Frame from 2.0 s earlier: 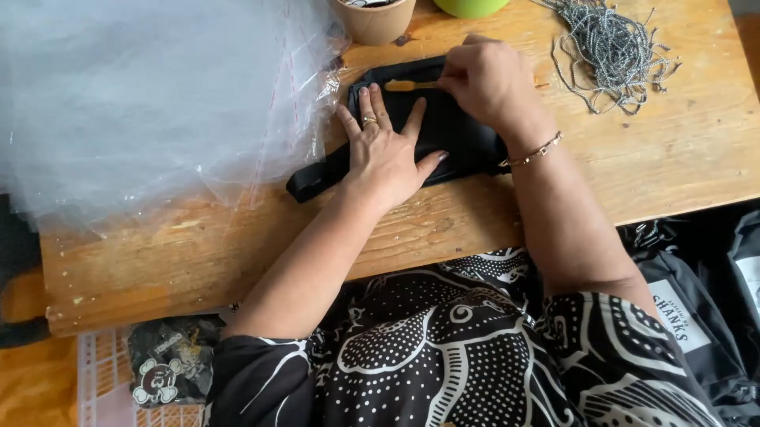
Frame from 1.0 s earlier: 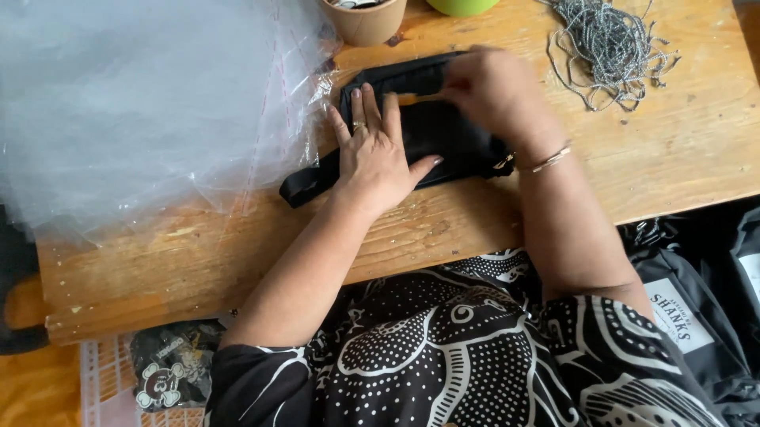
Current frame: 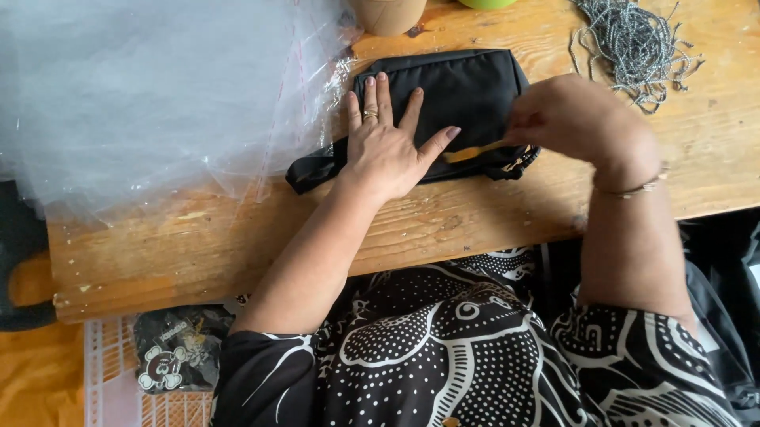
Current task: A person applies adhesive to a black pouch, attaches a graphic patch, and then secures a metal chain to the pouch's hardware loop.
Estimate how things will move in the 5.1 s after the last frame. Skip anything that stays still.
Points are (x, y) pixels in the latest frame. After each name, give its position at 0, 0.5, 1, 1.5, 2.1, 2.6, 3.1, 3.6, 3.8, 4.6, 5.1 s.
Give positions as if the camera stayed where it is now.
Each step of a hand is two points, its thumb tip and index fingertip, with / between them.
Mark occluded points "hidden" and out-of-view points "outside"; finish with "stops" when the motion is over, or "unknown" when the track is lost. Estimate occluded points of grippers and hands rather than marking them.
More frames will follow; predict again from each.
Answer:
orange toothbrush: (506, 142) (530, 94) (551, 94) (549, 91) (475, 86) (460, 84) (490, 100) (454, 139) (480, 149) (491, 90) (559, 66)
left hand: (453, 130)/(418, 86) (418, 136)/(404, 96) (469, 140)/(455, 84) (471, 143)/(458, 87) (485, 155)/(443, 70) (495, 166)/(421, 58) (470, 134)/(404, 59) (421, 89)/(383, 68) (420, 92)/(378, 68) (413, 84)/(377, 68) (433, 112)/(407, 87)
right hand: (512, 139)/(520, 137) (530, 93)/(540, 86) (552, 95)/(566, 94) (548, 91)/(559, 89) (465, 85)/(475, 84) (456, 80)/(465, 83) (493, 98)/(494, 94) (448, 137)/(451, 136) (476, 150)/(482, 147) (494, 89)/(496, 83) (548, 68)/(559, 63)

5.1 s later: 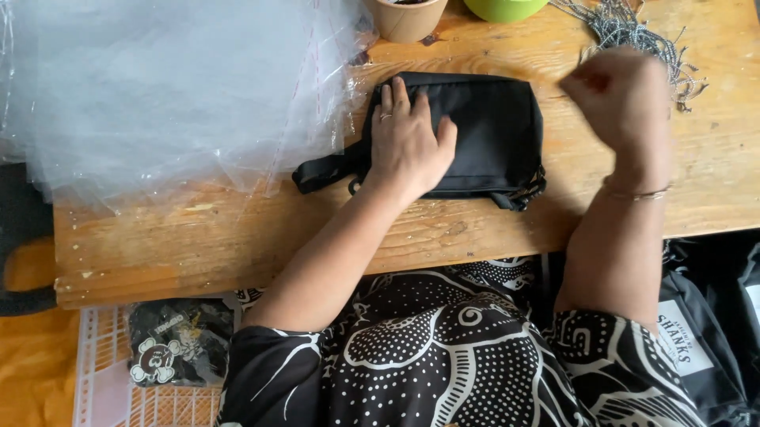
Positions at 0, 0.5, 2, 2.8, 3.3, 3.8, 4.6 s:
black pouch with white graphic patch: (455, 135) (440, 124) (461, 114) (460, 121) stops
orange toothbrush: (572, 81) (498, 92) (481, 101) (509, 141) (536, 88) (467, 102) (523, 81)
left hand: (447, 118)/(422, 92) (443, 124)/(400, 83) (436, 83)/(402, 74) (443, 117)/(412, 79) (453, 132)/(424, 79) (454, 138)/(412, 58) (438, 84)/(402, 58)
right hand: (561, 82)/(573, 78) (506, 92)/(507, 91) (479, 98)/(490, 98) (505, 144)/(516, 141) (535, 88)/(546, 83) (456, 97)/(466, 95) (527, 79)/(535, 77)

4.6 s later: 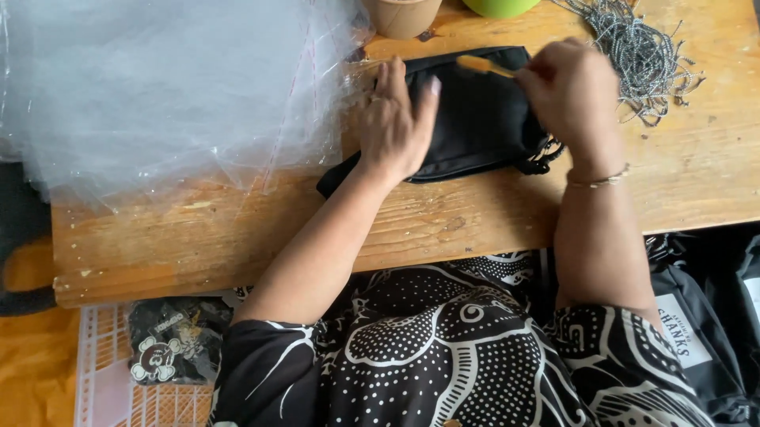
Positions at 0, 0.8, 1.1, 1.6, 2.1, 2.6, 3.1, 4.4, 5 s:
black pouch with white graphic patch: (460, 116) (458, 115) (465, 113) (501, 82) (478, 111) (460, 116) (461, 114) (465, 148) (450, 148)
orange toothbrush: (518, 76) (486, 119) (585, 47) (615, 42) (609, 89) (497, 75) (534, 71) (576, 94) (576, 94)
left hand: (433, 80)/(397, 55) (433, 85)/(401, 56) (440, 99)/(403, 61) (429, 86)/(380, 38) (413, 137)/(427, 122) (465, 136)/(422, 60) (458, 131)/(420, 71) (433, 97)/(427, 90) (413, 97)/(411, 89)
right hand: (522, 74)/(530, 73) (480, 119)/(485, 115) (570, 55)/(590, 56) (575, 67)/(591, 54) (590, 111)/(569, 102) (485, 80)/(482, 73) (528, 68)/(529, 62) (497, 81)/(487, 70) (487, 104)/(499, 73)

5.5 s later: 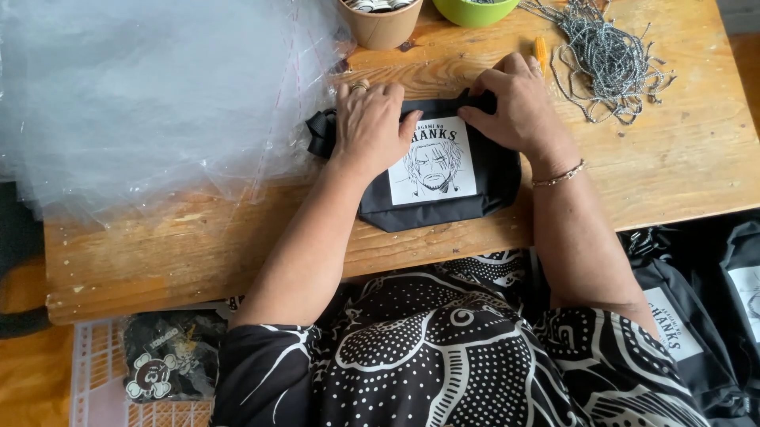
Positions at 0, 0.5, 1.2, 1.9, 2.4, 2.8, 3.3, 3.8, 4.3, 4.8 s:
black pouch with white graphic patch: (432, 160) (433, 161) (436, 172) (439, 158) (441, 150) (438, 137) (436, 137) (440, 132) (440, 129) (437, 126)
left hand: (419, 111)/(398, 105) (417, 111)/(402, 110) (414, 112)/(395, 107) (409, 90)/(397, 81) (407, 86)/(399, 83) (399, 85)/(395, 83) (396, 91)/(392, 94) (384, 82)/(383, 72) (456, 132)/(424, 81) (448, 127)/(416, 73)
right hand: (463, 113)/(475, 92) (437, 117)/(442, 105) (432, 101)/(449, 104) (383, 197)/(398, 134) (395, 199)/(398, 133) (450, 124)/(491, 75) (461, 112)/(482, 62) (407, 147)/(431, 87) (464, 132)/(449, 75) (438, 135)/(453, 79)

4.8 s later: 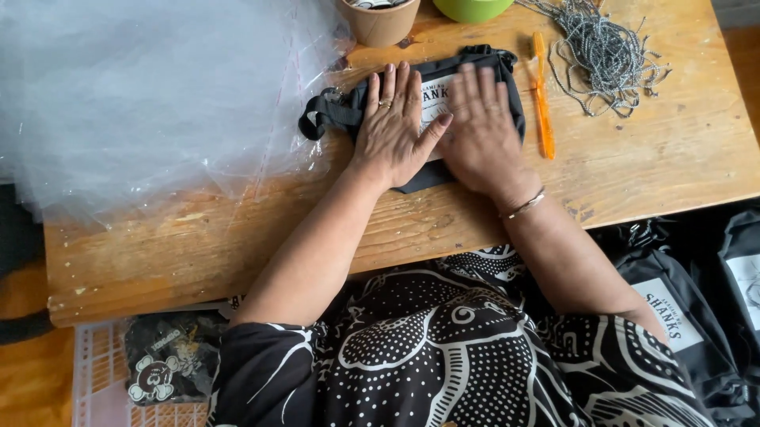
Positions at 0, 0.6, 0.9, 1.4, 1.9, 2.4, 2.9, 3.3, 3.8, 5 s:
left hand: (449, 122)/(416, 69) (451, 122)/(415, 69) (450, 123)/(417, 71) (444, 125)/(420, 76) (443, 114)/(416, 69) (444, 115)/(411, 63) (446, 116)/(410, 63) (445, 117)/(408, 63) (440, 113)/(403, 54) (438, 110)/(406, 56)
right hand: (438, 130)/(452, 74) (468, 159)/(480, 133) (481, 156)/(465, 137) (479, 132)/(481, 123) (447, 112)/(467, 74) (429, 90)/(427, 65) (413, 96)/(411, 62) (424, 98)/(442, 48) (445, 104)/(445, 57) (446, 105)/(462, 53)

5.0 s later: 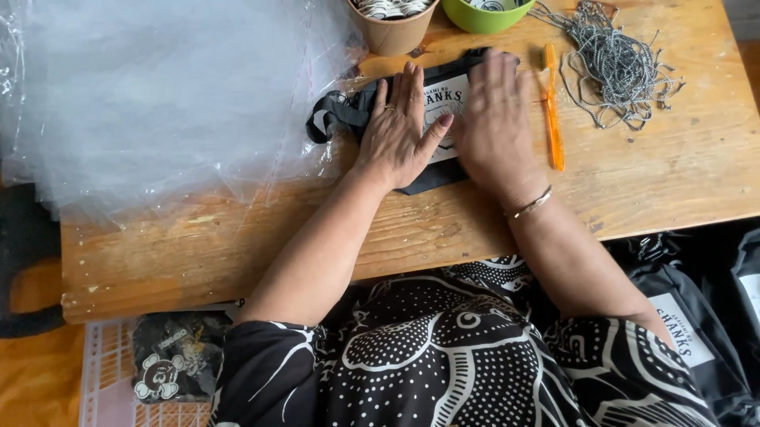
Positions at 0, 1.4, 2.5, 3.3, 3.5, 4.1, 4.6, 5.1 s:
left hand: (449, 121)/(418, 67) (449, 125)/(425, 75) (453, 133)/(433, 86) (443, 142)/(430, 68) (443, 140)/(430, 70) (447, 138)/(436, 80) (442, 131)/(432, 85) (432, 126)/(419, 86)
right hand: (456, 116)/(473, 64) (459, 100)/(485, 60) (452, 103)/(452, 70) (451, 84)/(455, 69) (454, 85)/(456, 70) (451, 82)/(460, 76) (428, 118)/(437, 84) (442, 108)/(446, 70)

